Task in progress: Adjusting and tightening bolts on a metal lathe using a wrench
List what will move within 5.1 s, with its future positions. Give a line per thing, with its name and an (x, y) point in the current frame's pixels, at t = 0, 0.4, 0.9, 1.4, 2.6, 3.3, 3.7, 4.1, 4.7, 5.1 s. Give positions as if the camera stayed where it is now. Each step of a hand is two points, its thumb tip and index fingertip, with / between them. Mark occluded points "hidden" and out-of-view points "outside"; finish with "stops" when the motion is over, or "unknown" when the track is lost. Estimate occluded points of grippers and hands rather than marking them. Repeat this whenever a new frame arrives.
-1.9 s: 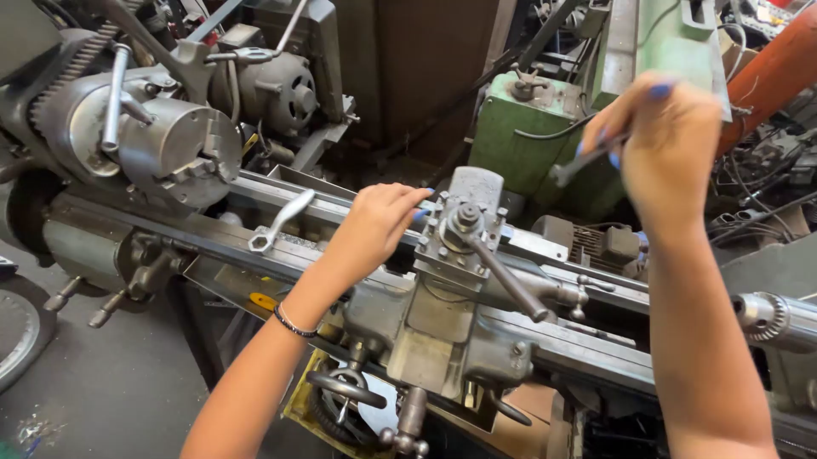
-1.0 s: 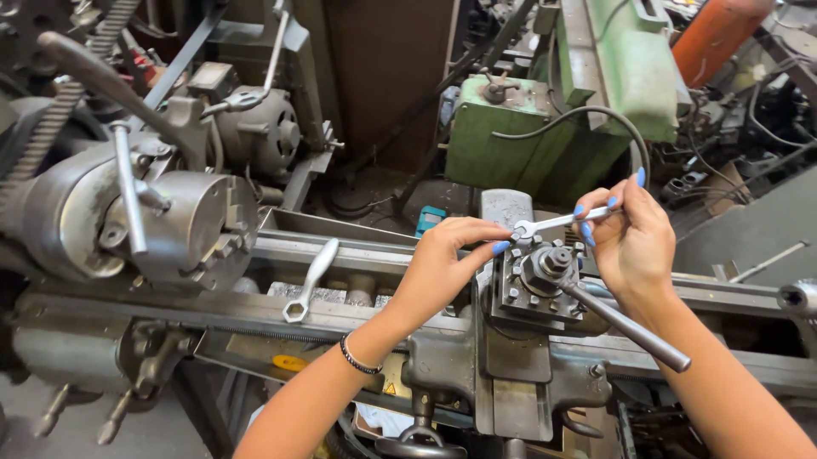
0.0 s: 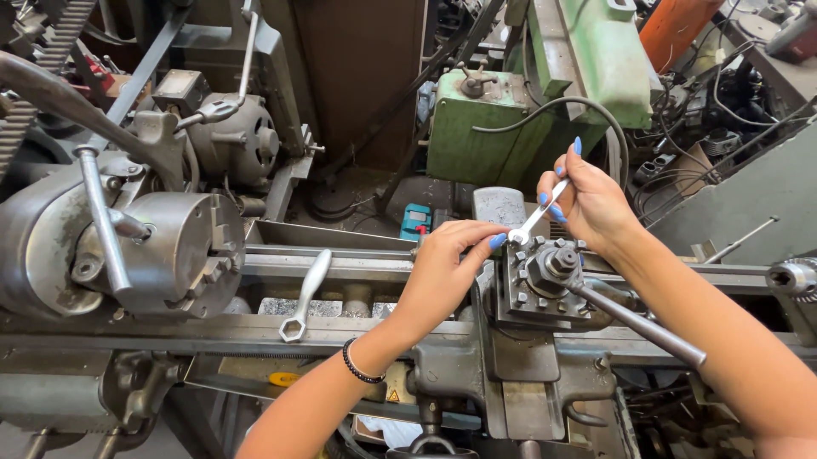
small silver combination wrench: (543, 207) (543, 205) (545, 203) (541, 184) (468, 227) (491, 247) (519, 169) (490, 189) (472, 201) (470, 203)
left hand: (496, 238)/(510, 229) (500, 238)/(513, 231) (518, 237)/(508, 240) (516, 235)/(504, 236) (445, 244)/(451, 232) (476, 268)/(477, 255) (505, 201)/(525, 223) (509, 219)/(517, 200) (506, 229)/(502, 214) (505, 228)/(499, 216)
right hand: (576, 145)/(558, 171) (574, 143)/(557, 169) (568, 121)/(555, 164) (579, 82)/(558, 140) (499, 222)/(480, 223) (515, 232)/(498, 236) (525, 127)/(511, 164) (449, 133)/(443, 162) (422, 160)/(425, 180) (416, 175)/(411, 183)

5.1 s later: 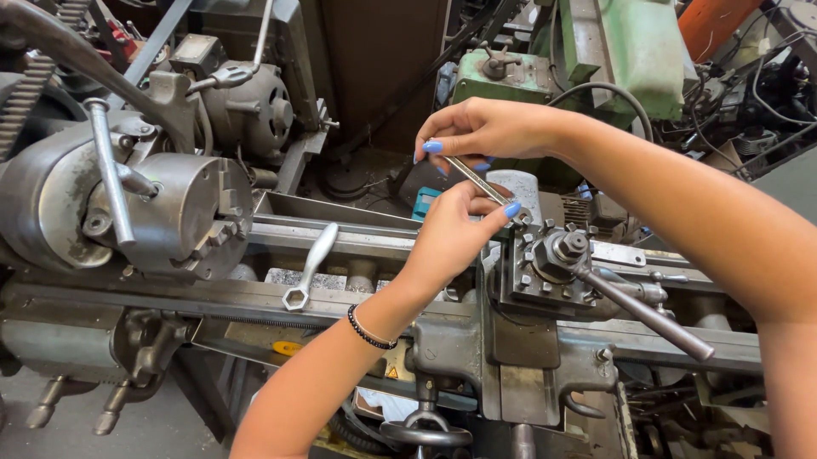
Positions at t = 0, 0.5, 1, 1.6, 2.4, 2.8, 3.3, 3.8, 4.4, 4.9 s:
small silver combination wrench: (480, 182) (477, 186) (483, 190) (482, 194) (475, 194) (474, 194) (472, 198) (471, 207) (456, 229) (476, 211)
left hand: (514, 210)/(509, 198) (513, 212)/(501, 195) (515, 214)/(501, 205) (511, 217)/(500, 211) (507, 213)/(499, 210) (512, 215)/(501, 204) (508, 217)/(499, 209) (496, 238)/(473, 215) (490, 241)/(479, 213) (488, 234)/(480, 219)
right hand: (426, 150)/(421, 158) (418, 161)/(416, 176) (413, 154)/(415, 170) (412, 155)/(413, 169) (405, 166)/(406, 179) (404, 163)/(405, 177) (398, 171)/(401, 186) (393, 188)/(403, 205) (390, 179)/(423, 198) (388, 184)/(423, 199)

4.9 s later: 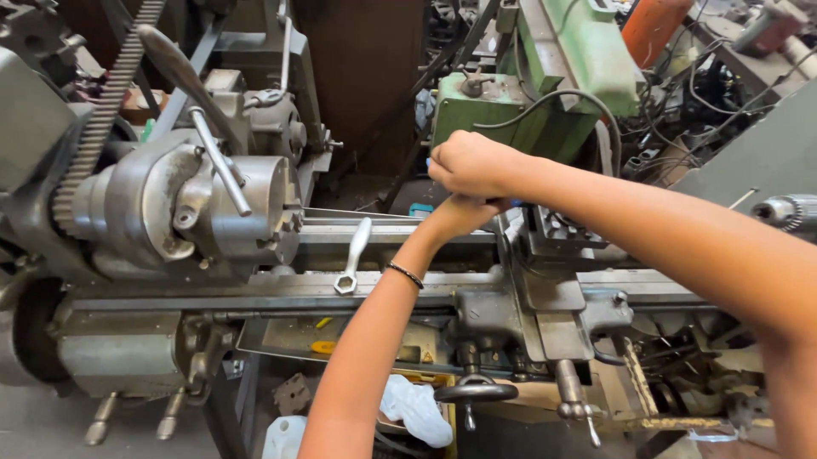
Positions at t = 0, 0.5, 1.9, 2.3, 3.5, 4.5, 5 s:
small silver combination wrench: (500, 184) (514, 168) (520, 166) (527, 174) (528, 178) (520, 166) (556, 140)
left hand: (511, 203)/(498, 197) (516, 229)/(512, 221) (480, 139)/(487, 165) (508, 180)/(520, 186) (520, 208)/(524, 186) (509, 213)/(525, 195) (536, 192)/(547, 185)
right hand: (428, 167)/(456, 178) (434, 142)/(461, 154) (451, 132)/(456, 163) (449, 140)/(458, 168) (455, 166)/(469, 194) (445, 144)/(461, 156) (612, 35)/(601, 66)

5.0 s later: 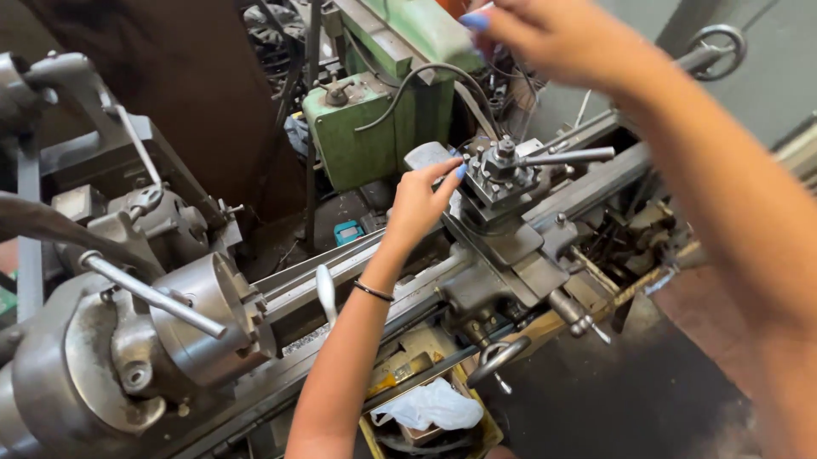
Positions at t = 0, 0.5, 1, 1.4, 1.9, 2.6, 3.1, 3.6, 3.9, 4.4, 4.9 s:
small silver combination wrench: (449, 122) (465, 88) (436, 133) (434, 140) (436, 137) (439, 140) (442, 136) (450, 135) stops
left hand: (460, 174)/(463, 163) (468, 164)/(468, 155) (474, 160)/(467, 149) (477, 156)/(467, 151) (474, 158)/(465, 151) (477, 155)/(467, 151) (467, 154)/(462, 155) (468, 151)/(460, 153) (467, 153)/(459, 154) (461, 152)/(458, 155) (433, 159)/(426, 186)
right hand: (472, 24)/(471, 51) (443, 37)/(449, 44) (395, 95)/(393, 102) (394, 105)/(394, 113) (397, 100)/(397, 109) (405, 97)/(404, 107) (413, 98)/(412, 111) (435, 118)/(421, 121) (457, 139)/(443, 127) (425, 130)/(444, 121) (419, 129)/(440, 125)

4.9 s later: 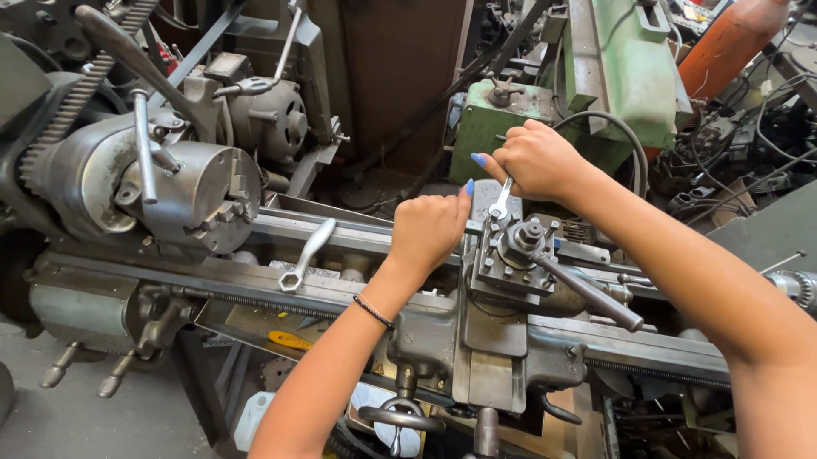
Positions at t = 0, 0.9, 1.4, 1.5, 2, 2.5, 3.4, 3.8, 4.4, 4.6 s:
small silver combination wrench: (506, 190) (506, 192) (505, 193) (504, 191) (513, 197) (507, 182) (502, 196) (518, 167) (501, 174) (504, 175)
left hand: (468, 195)/(448, 217) (462, 194)/(448, 220) (461, 192)/(448, 217) (461, 193)/(448, 216) (502, 192)/(499, 204) (505, 200)/(513, 194) (506, 201)/(513, 194) (511, 200)/(515, 195) (514, 195)/(517, 199) (513, 199)/(515, 203)
right hand: (481, 160)/(512, 170) (483, 160)/(509, 177) (485, 159)/(510, 176) (486, 160)/(510, 176) (506, 185)/(511, 179) (507, 186)/(518, 173) (489, 169)/(508, 177) (560, 129)/(532, 105) (482, 119)/(482, 132) (492, 115)/(490, 130)

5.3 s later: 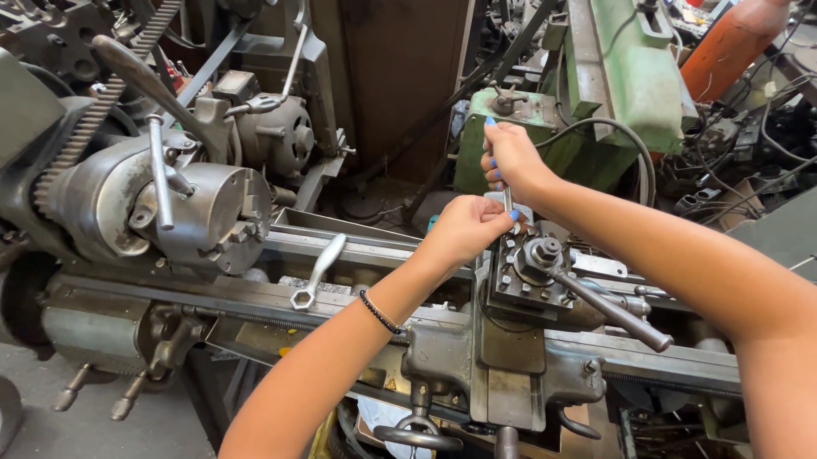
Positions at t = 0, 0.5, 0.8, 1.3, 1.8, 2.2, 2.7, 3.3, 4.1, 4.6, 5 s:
small silver combination wrench: (507, 195) (507, 190) (523, 170) (584, 192) (563, 201) (561, 204) (571, 208) (626, 253) (621, 310) (617, 232) (588, 223)
left hand: (513, 221)/(509, 225) (513, 218)/(499, 233) (534, 202)/(532, 198) (583, 221)/(577, 216) (572, 232)/(562, 228) (568, 233)/(558, 230) (580, 245)/(572, 226) (582, 241)/(587, 226) (593, 241)/(599, 243) (571, 213)/(573, 202) (567, 228)/(572, 214)
right hand: (487, 123)/(485, 142) (481, 123)/(489, 142) (522, 81)/(523, 109) (591, 112)/(589, 132) (550, 130)/(553, 148) (553, 130)/(556, 150) (591, 126)/(592, 150) (696, 261)/(681, 254) (645, 343)/(656, 355) (685, 230)/(711, 214) (640, 200)/(658, 181)

